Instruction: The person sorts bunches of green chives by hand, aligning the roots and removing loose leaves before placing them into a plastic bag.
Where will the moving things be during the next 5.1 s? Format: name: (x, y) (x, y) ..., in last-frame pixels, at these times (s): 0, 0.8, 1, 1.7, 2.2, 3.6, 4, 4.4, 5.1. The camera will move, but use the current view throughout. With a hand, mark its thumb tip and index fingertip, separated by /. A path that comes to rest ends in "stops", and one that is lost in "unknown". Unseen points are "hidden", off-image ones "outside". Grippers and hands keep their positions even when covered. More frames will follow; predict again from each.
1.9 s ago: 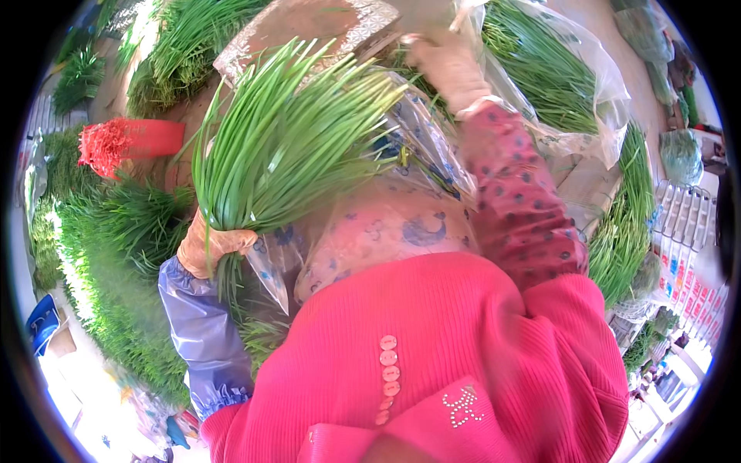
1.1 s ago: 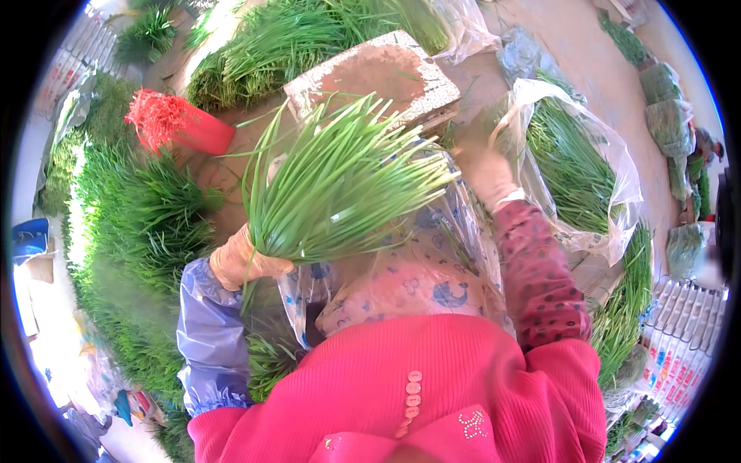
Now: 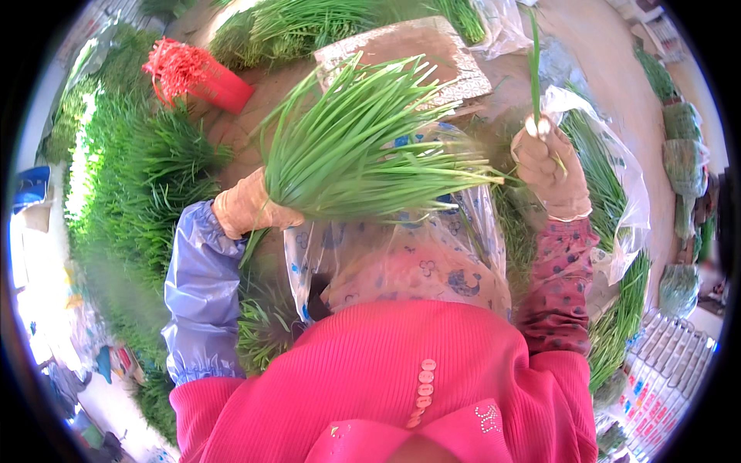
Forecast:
bunch of green chives: (347, 150) (332, 123) (326, 94) (309, 46) (363, 65) (304, 56) (320, 47) (282, 22) outside
left hand: (301, 219)/(320, 182) (274, 160)/(283, 142) (245, 114)/(269, 86) (234, 56)/(312, 26) (276, 84)/(350, 39) (233, 70)/(263, 16) (234, 61)/(279, 3) (232, 22)/outside (223, 21)/outside
right hand: (545, 129)/(531, 118) (382, 112)/(387, 99) (406, 89)/(403, 82) (509, 212)/(517, 200) (471, 73)/(465, 69) (402, 164)/(417, 144) (404, 125)/(404, 115) (467, 160)/(467, 153) (301, 121)/(298, 100)

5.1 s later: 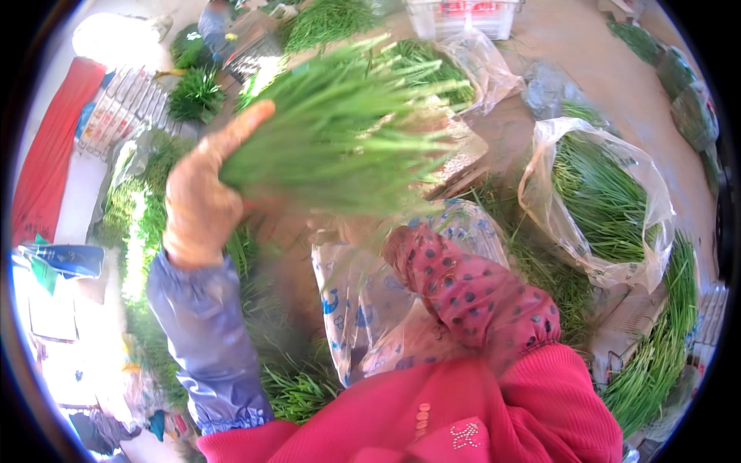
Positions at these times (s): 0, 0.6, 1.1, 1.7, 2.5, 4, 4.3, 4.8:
bunch of green chives: (324, 139) (403, 279) (407, 288) (402, 289) (395, 290) (386, 288) (404, 285) (405, 285)
left hand: (238, 180)/(261, 113) (346, 325)/(371, 301) (365, 335)/(380, 306) (372, 309)/(371, 250) (410, 324)/(403, 286) (387, 323)/(385, 293) (401, 323)/(395, 292) (396, 319)/(396, 299)
right hand: (323, 228)/(318, 210) (407, 209)/(384, 208) (424, 210)/(395, 210) (405, 212)/(387, 218) (402, 265)/(410, 254) (429, 265)/(427, 256) (484, 224)/(478, 219) (562, 265)/(568, 257)

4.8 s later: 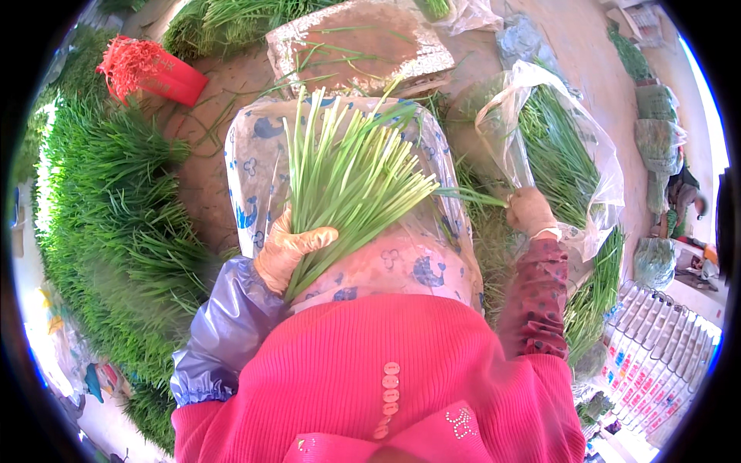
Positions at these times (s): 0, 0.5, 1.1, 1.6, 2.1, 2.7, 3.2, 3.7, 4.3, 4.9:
bunch of green chives: (344, 191) (346, 192) (344, 190) (328, 190) (327, 190) (322, 193) (320, 199) (322, 196) (323, 196) (340, 202)
left hand: (331, 235)/(330, 208) (335, 237)/(334, 215) (332, 232)/(334, 211) (315, 234)/(316, 208) (310, 232)/(315, 205) (296, 238)/(301, 217) (296, 238)/(299, 217) (299, 232)/(314, 208) (309, 245)/(319, 209) (306, 247)/(330, 207)
right hand: (507, 204)/(513, 198) (409, 116)/(396, 97) (500, 107)/(506, 85) (410, 143)/(411, 134) (409, 166)/(415, 150) (449, 139)/(450, 118) (414, 112)/(414, 94) (426, 186)/(419, 162) (418, 178)/(416, 152) (428, 229)/(437, 179)

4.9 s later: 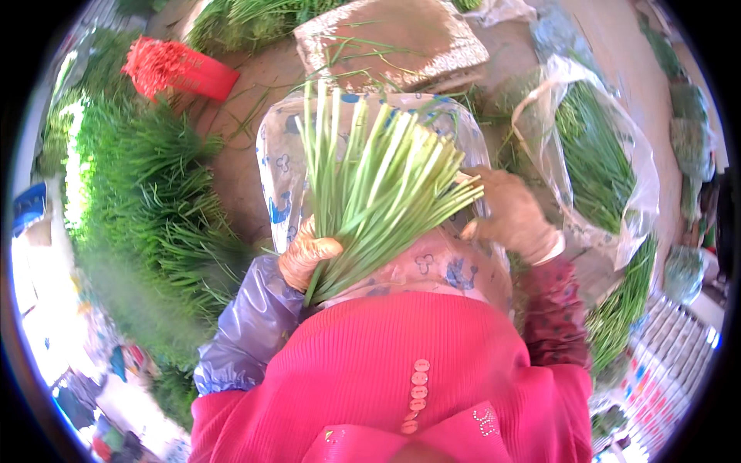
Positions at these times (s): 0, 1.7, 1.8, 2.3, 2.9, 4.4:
bunch of green chives: (370, 203) (375, 201) (371, 199) (373, 203) (379, 204) (572, 26)
left hand: (334, 248)/(361, 206) (351, 215)/(364, 198) (349, 215)/(361, 198) (342, 211)/(353, 198) (330, 198)/(365, 197) (298, 181)/(300, 144)
right hand: (459, 231)/(470, 179) (417, 138)/(411, 126) (427, 129)/(421, 114) (579, 164)/(580, 166) (420, 237)/(428, 130) outside

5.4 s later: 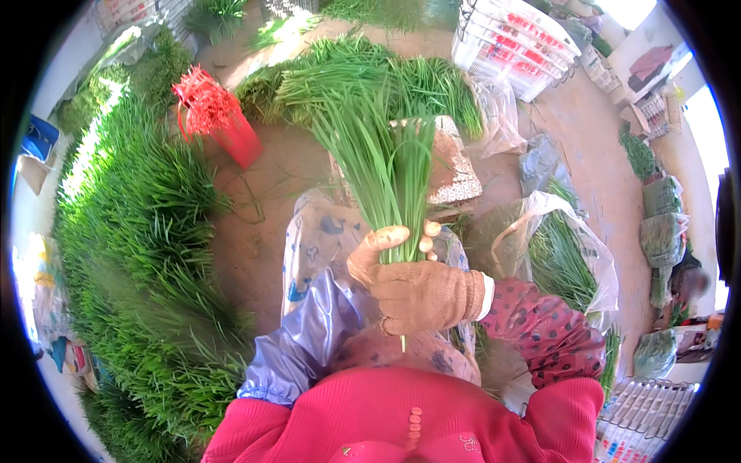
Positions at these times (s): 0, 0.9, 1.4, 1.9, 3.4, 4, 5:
bunch of green chives: (388, 191) (390, 183) (395, 190) (395, 194) (399, 210) (401, 212) (450, 121)
left hand: (399, 229)/(430, 226) (385, 252)/(412, 231) (385, 262)/(417, 253) (377, 262)/(420, 247) (375, 272)/(417, 263) (388, 267)/(424, 265) (434, 194)/(422, 138)
right hand: (403, 319)/(402, 313) (471, 141)/(490, 123) (457, 153)/(457, 141) (521, 136)/(519, 124) (556, 140)/(565, 138) (439, 188)/(443, 171) (421, 140)/(427, 130)

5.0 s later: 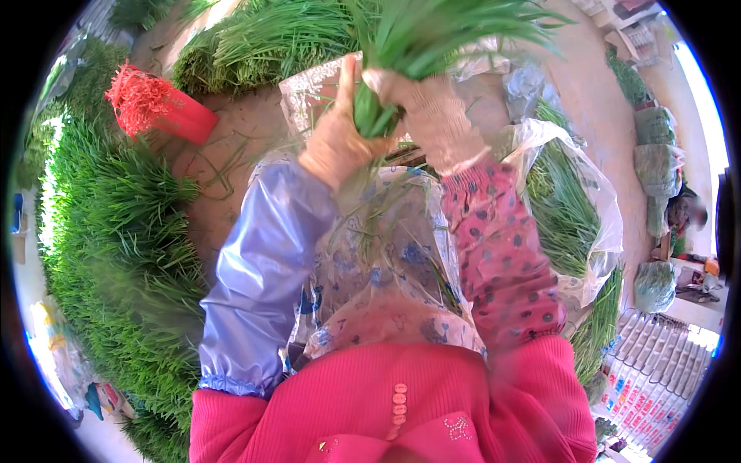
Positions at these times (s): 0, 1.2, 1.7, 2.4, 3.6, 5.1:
bunch of green chives: (411, 46) (530, 45) (423, 72) (456, 90) (368, 163) (357, 184)
left hand: (404, 141)/(378, 71) (510, 96)/(499, 74) (401, 100)/(389, 77) (449, 199)/(430, 163) (385, 154)/(393, 143) (351, 177)/(384, 146)
right hand: (373, 77)/(382, 61) (489, 68)/(491, 64) (401, 109)/(402, 99) (439, 78)/(450, 72) (421, 221)/(440, 162) (415, 219)/(410, 196)

